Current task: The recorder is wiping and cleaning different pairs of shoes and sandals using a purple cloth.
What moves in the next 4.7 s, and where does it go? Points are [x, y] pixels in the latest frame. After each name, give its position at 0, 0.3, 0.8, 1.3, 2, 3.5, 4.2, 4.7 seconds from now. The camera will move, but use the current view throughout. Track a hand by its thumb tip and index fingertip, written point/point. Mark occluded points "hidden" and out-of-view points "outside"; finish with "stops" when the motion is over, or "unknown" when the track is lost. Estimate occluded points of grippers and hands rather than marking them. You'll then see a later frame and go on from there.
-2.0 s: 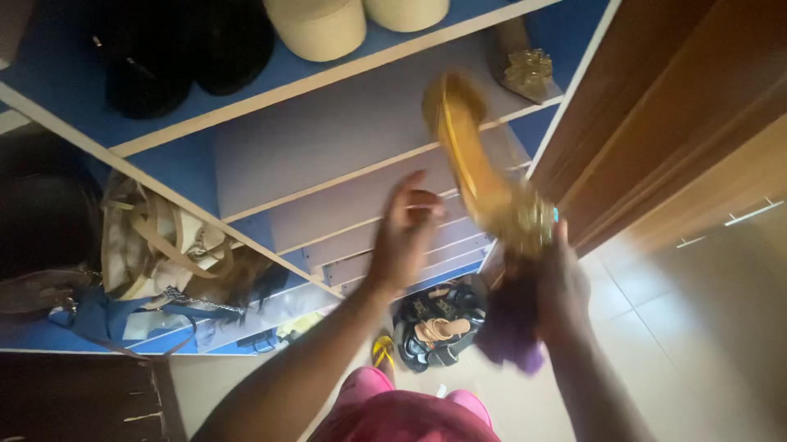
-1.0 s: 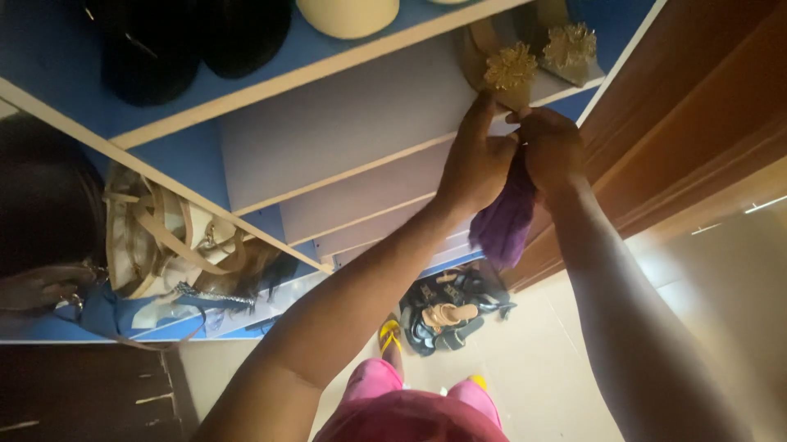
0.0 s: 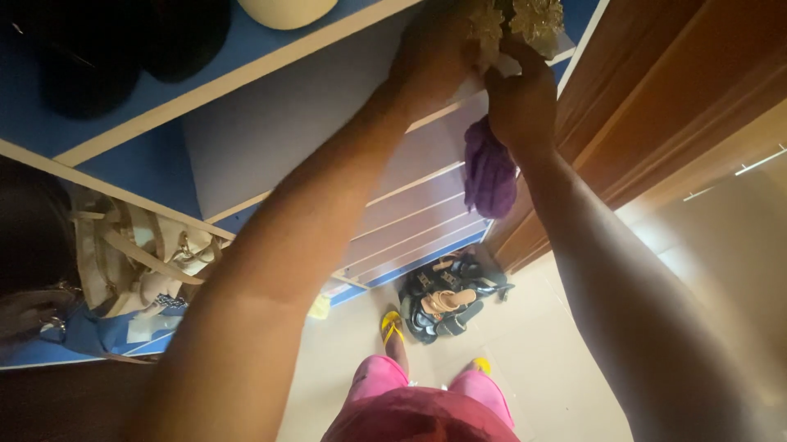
gold pointed shoe with flower ornament: [483, 29] [496, 44] hidden hidden hidden hidden hidden [550, 77]
purple cloth: [489, 169] [495, 181] [533, 302] [463, 382] [450, 353] [418, 393] [476, 390] outside
black square-toe heeled mule: [480, 280] [480, 280] [480, 280] [480, 280] [480, 280] [502, 263] [559, 306] outside
left hand: [480, 45]/outside [501, 58]/[505, 2] [522, 333]/[540, 263] [474, 348]/[476, 359] [438, 341]/[437, 340] [463, 270]/[461, 271] [419, 349]/[432, 339] outside/[487, 416]
right hand: [488, 70]/[503, 35] [500, 80]/[510, 54] [570, 251]/[566, 245] [467, 411]/[458, 403] [440, 357]/[439, 363] [410, 409]/[420, 413] [461, 426]/[475, 413] outside/[633, 416]

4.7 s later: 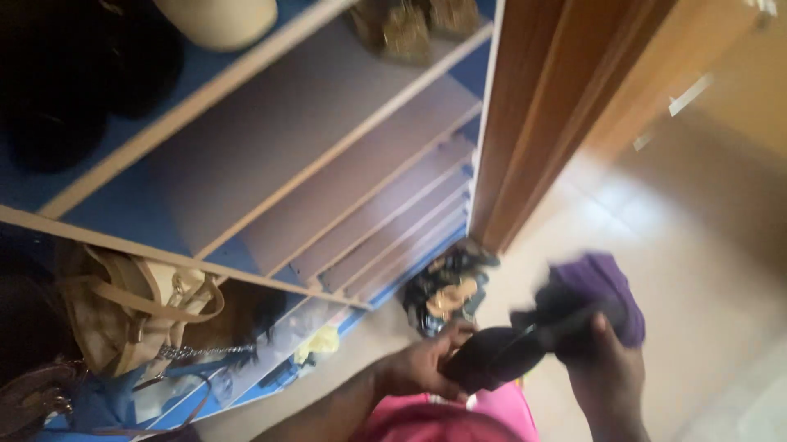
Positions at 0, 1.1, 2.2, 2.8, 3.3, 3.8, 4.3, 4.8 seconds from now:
purple cloth: [600, 292] [709, 328] [538, 344] [539, 314] [524, 337] [495, 397] [503, 418] [554, 365]
black square-toe heeled mule: [523, 344] [504, 256] [524, 269] [535, 247] [508, 265] [447, 262] [451, 261] [477, 280]
left hand: [462, 407]/[484, 337] [493, 340]/[490, 226] [515, 287]/[532, 300] [509, 291]/[521, 288] [494, 284]/[512, 289] [437, 260]/[469, 258] [437, 269]/[480, 251] [505, 310]/[480, 281]
right hand: [596, 315]/[588, 271] outside [550, 343]/[550, 330] [531, 297]/[536, 292] [524, 319]/[525, 312] [509, 367]/[500, 349] [512, 357]/[483, 348] [548, 333]/[550, 311]

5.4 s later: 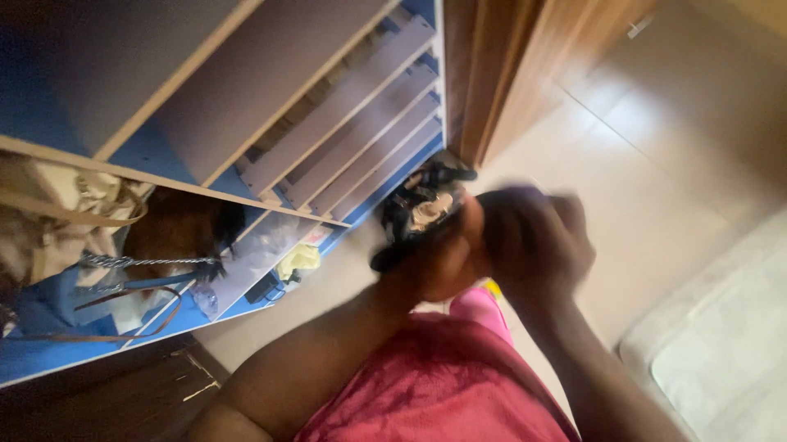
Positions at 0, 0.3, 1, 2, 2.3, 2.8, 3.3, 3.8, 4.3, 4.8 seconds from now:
purple cloth: [514, 215] [530, 237] [523, 233] [528, 215] [533, 215] [544, 235] [546, 219] [552, 241] [522, 235] [522, 244]
black square-toe heeled mule: [443, 228] [464, 237] [452, 236] [451, 241] [459, 253] [445, 230] [463, 218] [481, 244] [450, 269] [457, 267]
left hand: [439, 179]/[535, 203] [514, 284]/[531, 284] [496, 291]/[508, 241] [493, 290]/[497, 256] [492, 302]/[507, 261] [493, 270]/[524, 241] [436, 201]/[504, 195] [450, 265]/[445, 197] [435, 270]/[462, 234] [443, 268]/[472, 231]
right hand: [499, 206]/[508, 201] [535, 231]/[539, 228] [507, 234]/[512, 218] [529, 197]/[531, 207] [551, 203]/[546, 205] [560, 214]/[563, 221] [540, 208]/[545, 192] [561, 219]/[555, 206] [513, 262]/[509, 220] [516, 213]/[510, 218]

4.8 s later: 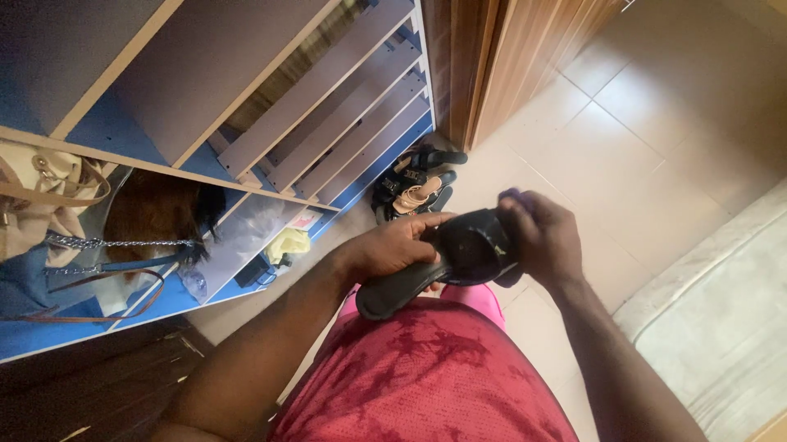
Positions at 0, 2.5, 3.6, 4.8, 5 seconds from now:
purple cloth: [514, 233] hidden [494, 192] [498, 263] [488, 267]
black square-toe heeled mule: [449, 258] [424, 134] [420, 143] [417, 138] [439, 146]
left hand: [435, 259]/[463, 221] [365, 157]/[414, 137] [440, 141]/[446, 159] [425, 140]/[471, 142] [442, 150]/[498, 153]

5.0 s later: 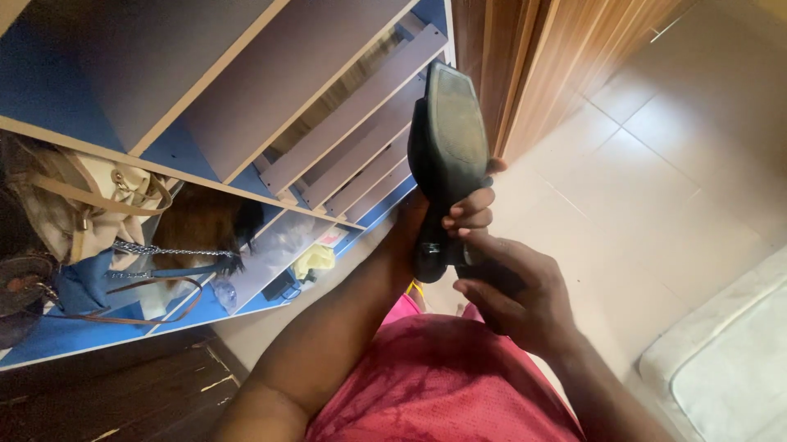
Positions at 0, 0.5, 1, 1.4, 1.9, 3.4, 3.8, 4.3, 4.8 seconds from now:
purple cloth: [494, 276] [489, 286] [514, 276] [496, 273] [493, 243] [471, 265] [494, 262] [580, 260] [517, 166]
black square-toe heeled mule: [446, 166] [452, 167] [470, 153] [462, 161] [488, 179] [450, 169] [452, 182] [428, 168] [479, 156]
left hand: [449, 169]/[500, 172] [457, 166]/[480, 167] [473, 167]/[464, 166] [462, 177]/[461, 163] [471, 181]/[471, 176] [450, 177]/[448, 158] [443, 180]/[433, 171] [375, 158]/[427, 139] [428, 158]/[467, 137]
right hand: [465, 284]/[469, 234] [487, 259]/[490, 236] [552, 258]/[550, 245] [508, 266]/[511, 252] [488, 250]/[475, 249] [495, 240]/[469, 234] [490, 250]/[477, 241] [557, 276]/[560, 267] [465, 231]/[477, 198]

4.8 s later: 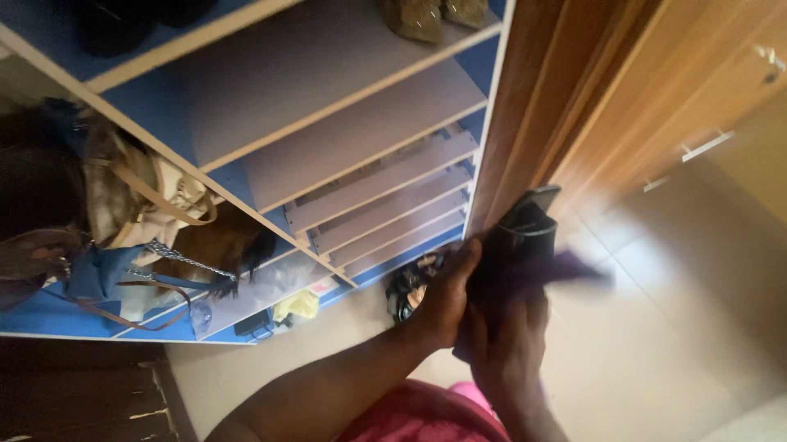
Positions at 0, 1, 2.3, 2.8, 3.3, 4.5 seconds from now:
purple cloth: [541, 273] [570, 311] [448, 155] [460, 177] [446, 168] [495, 387]
black square-toe heeled mule: [510, 252] [468, 289] [447, 67] [461, 71] [457, 61] [421, 33]
left hand: [467, 238]/[504, 232] [473, 264]/[481, 275] [361, 190]/[371, 186] [364, 203]/[374, 204] [370, 226]/[380, 224] [411, 54]/[404, 20]
right hand: [477, 312]/[497, 287] [519, 330]/[514, 300] [464, 73]/[461, 103] [471, 105]/[476, 116] [468, 87]/[467, 105] [533, 381]/[529, 393]

